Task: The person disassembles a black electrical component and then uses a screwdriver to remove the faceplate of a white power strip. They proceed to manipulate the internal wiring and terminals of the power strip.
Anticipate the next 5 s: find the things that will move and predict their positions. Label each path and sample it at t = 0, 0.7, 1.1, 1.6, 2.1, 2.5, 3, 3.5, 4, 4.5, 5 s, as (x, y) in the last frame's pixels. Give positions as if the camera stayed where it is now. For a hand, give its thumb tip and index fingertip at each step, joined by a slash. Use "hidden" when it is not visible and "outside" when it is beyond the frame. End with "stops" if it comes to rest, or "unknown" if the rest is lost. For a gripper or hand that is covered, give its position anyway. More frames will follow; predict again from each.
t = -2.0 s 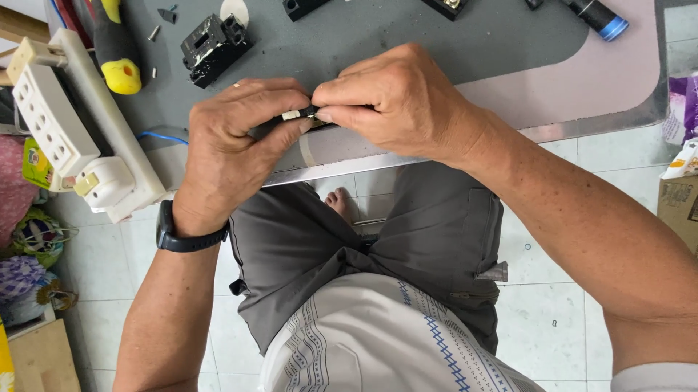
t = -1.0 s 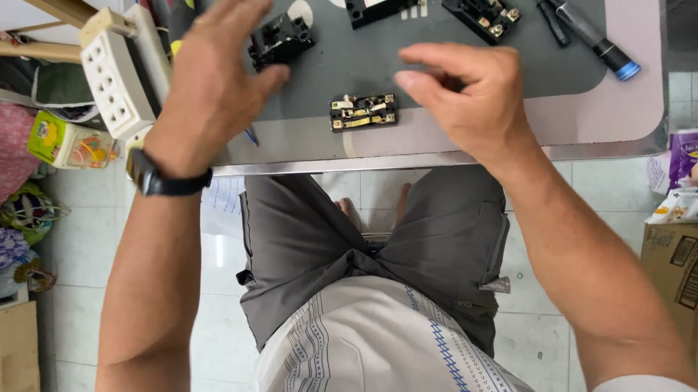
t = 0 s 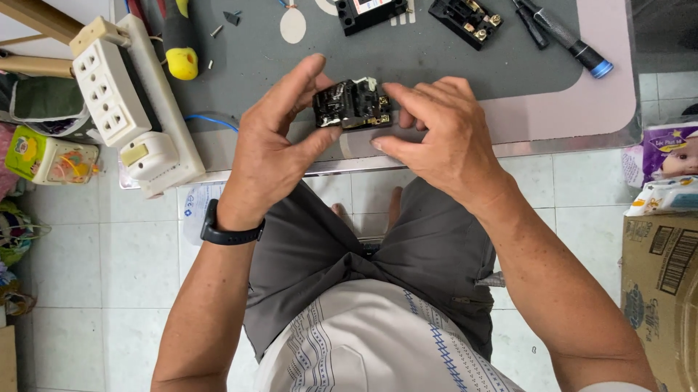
black breaker base with brass contacts: (369, 111) (373, 111) (360, 116) (348, 115) (370, 106) stops
black breaker cover: (345, 103) (353, 107) (331, 89) (301, 83) (287, 59) (276, 74) stops
left hand: (336, 132)/(316, 62) (345, 131)/(345, 80) (326, 119)/(309, 54) (305, 113)/(285, 59) (323, 108)/(318, 73) (367, 163)/(368, 143) (380, 154)/(381, 150) (374, 149)/(378, 139) (372, 137)/(352, 162) (376, 148)/(386, 125) (376, 145)/(379, 127)
right hand: (378, 137)/(384, 93) (380, 138)/(387, 96) (378, 134)/(383, 102) (359, 105)/(356, 98) (380, 154)/(389, 135) (379, 167)/(385, 149) (391, 134)/(399, 144) (391, 144)/(389, 143) (398, 119)/(400, 141) (397, 137)/(405, 145) (397, 138)/(395, 147)

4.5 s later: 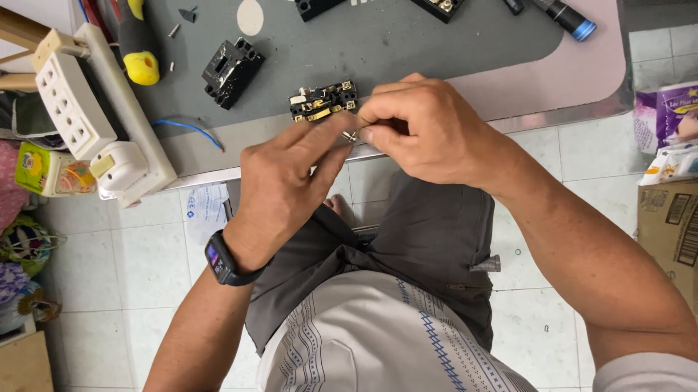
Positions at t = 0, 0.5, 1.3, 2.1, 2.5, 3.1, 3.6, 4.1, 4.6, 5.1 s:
small metal linkage clip: (352, 136) (351, 135) (356, 123) (347, 99) (348, 90) hidden hidden (348, 106) (359, 120) (370, 128)
left hand: (345, 142)/(350, 118) (343, 139)/(343, 121) (351, 131)/(339, 144) (337, 89)/(341, 113) (344, 109)/(342, 96) (334, 114)/(342, 112) (346, 130)/(347, 128) (353, 126)/(362, 122) (369, 130)/(365, 107) (388, 138)/(375, 132)
right hand: (366, 129)/(375, 136) (363, 130)/(361, 140) (371, 115)/(369, 127) (358, 94)/(349, 105) (353, 87)/(347, 100) (355, 106)/(337, 107) (359, 111)/(339, 109) (366, 104)/(365, 78) (381, 121)/(369, 87) (389, 120)/(389, 104)

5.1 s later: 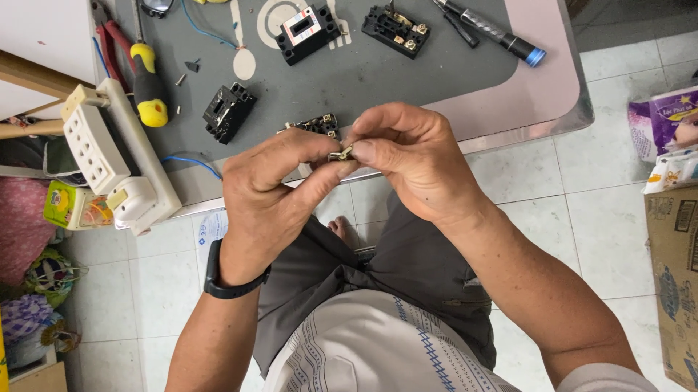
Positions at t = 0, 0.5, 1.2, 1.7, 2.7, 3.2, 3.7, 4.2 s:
small metal linkage clip: (341, 155) (343, 158) (328, 167) (332, 159) (336, 156) (342, 157) (345, 152) (335, 155)
left hand: (353, 163)/(342, 158) (328, 155)/(343, 159) (308, 157)/(321, 179) (310, 155)/(320, 173) (319, 151)/(328, 166) (330, 153)/(334, 175) (335, 152)/(345, 162) (335, 167)/(333, 149)
right hand: (358, 147)/(356, 133) (359, 146)/(350, 125) (347, 159)/(339, 140) (350, 152)/(349, 133) (354, 151)/(355, 138) (356, 152)/(359, 141) (356, 148)/(359, 138) (352, 150)/(344, 139)

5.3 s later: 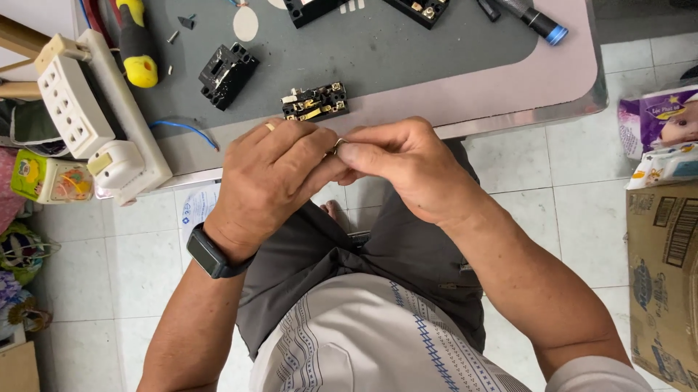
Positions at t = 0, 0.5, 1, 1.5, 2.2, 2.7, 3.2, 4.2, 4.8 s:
black breaker base with brass contacts: (314, 102) (314, 102) (314, 102) (314, 102) (320, 107) (311, 67) (311, 67) outside outside
small metal linkage clip: (336, 146) (336, 144) (381, 64) (384, 44) hidden hidden hidden hidden hidden
left hand: (348, 151)/(329, 140) (340, 164)/(337, 139) (239, 131)/(242, 113) (268, 121)/(260, 84) (293, 121)/(318, 106) (263, 76)/(246, 84) (253, 101)/(266, 93) (407, 34)/(410, 32) (238, 85)/(216, 35)
right hand: (342, 152)/(333, 166) (345, 147)/(333, 159) (377, 71)/(369, 69) (382, 52)/(368, 41) (384, 50)/(388, 48) (360, 96)/(355, 91) (339, 120)/(331, 111) (476, 28)/(471, 26) (444, 40)/(442, 33)

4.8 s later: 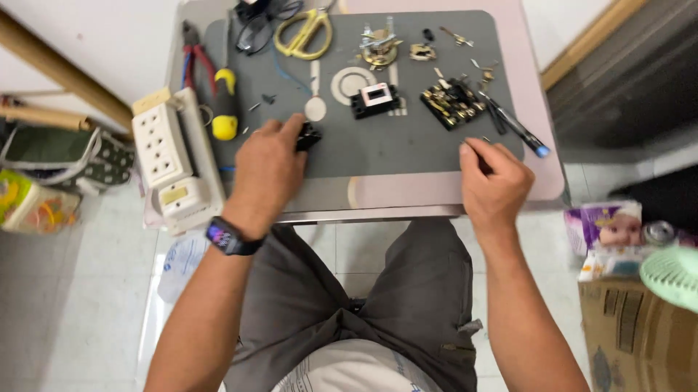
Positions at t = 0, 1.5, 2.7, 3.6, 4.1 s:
black breaker cover: (304, 137) hidden (433, 111) stops
white power strip on board: (174, 159) (152, 157) (352, 165) (361, 159) (355, 153)
black screwdriver with blue cap: (517, 126) (517, 126) (517, 126) (528, 127) (602, 91)
black breaker with white label: (375, 99) (367, 100) (332, 76) stops
left hand: (304, 152)/(300, 115) (168, 164)/(110, 126) (366, 210)/(335, 154) (373, 225)/(350, 156) (366, 228)/(342, 144)
right hand: (467, 146)/(467, 142) (376, 116)/(354, 79) (372, 152)/(372, 140) (534, 139)/(558, 120) (612, 126)/(609, 119)

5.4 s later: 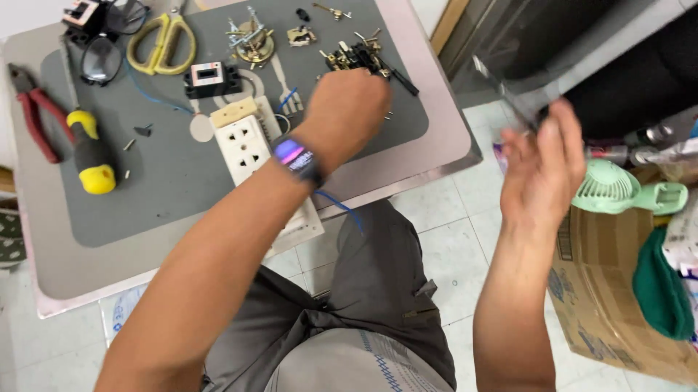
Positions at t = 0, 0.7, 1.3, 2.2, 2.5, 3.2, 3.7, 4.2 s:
black screwdriver with blue cap: (518, 107) (487, 168) (299, 189) (271, 191) (270, 190) (256, 146) (241, 150) (244, 151)
left hand: (370, 102)/(363, 116) (230, 206)/(217, 177) (263, 229)/(234, 184) (289, 236)/(246, 176) stops
right hand: (546, 124)/(553, 103) (514, 149)/(502, 157) (279, 168)/(290, 132) (243, 174)/(225, 176) (232, 189)/(241, 181) (236, 128)/(215, 109) (209, 134)/(196, 145) (224, 146)/(195, 147)

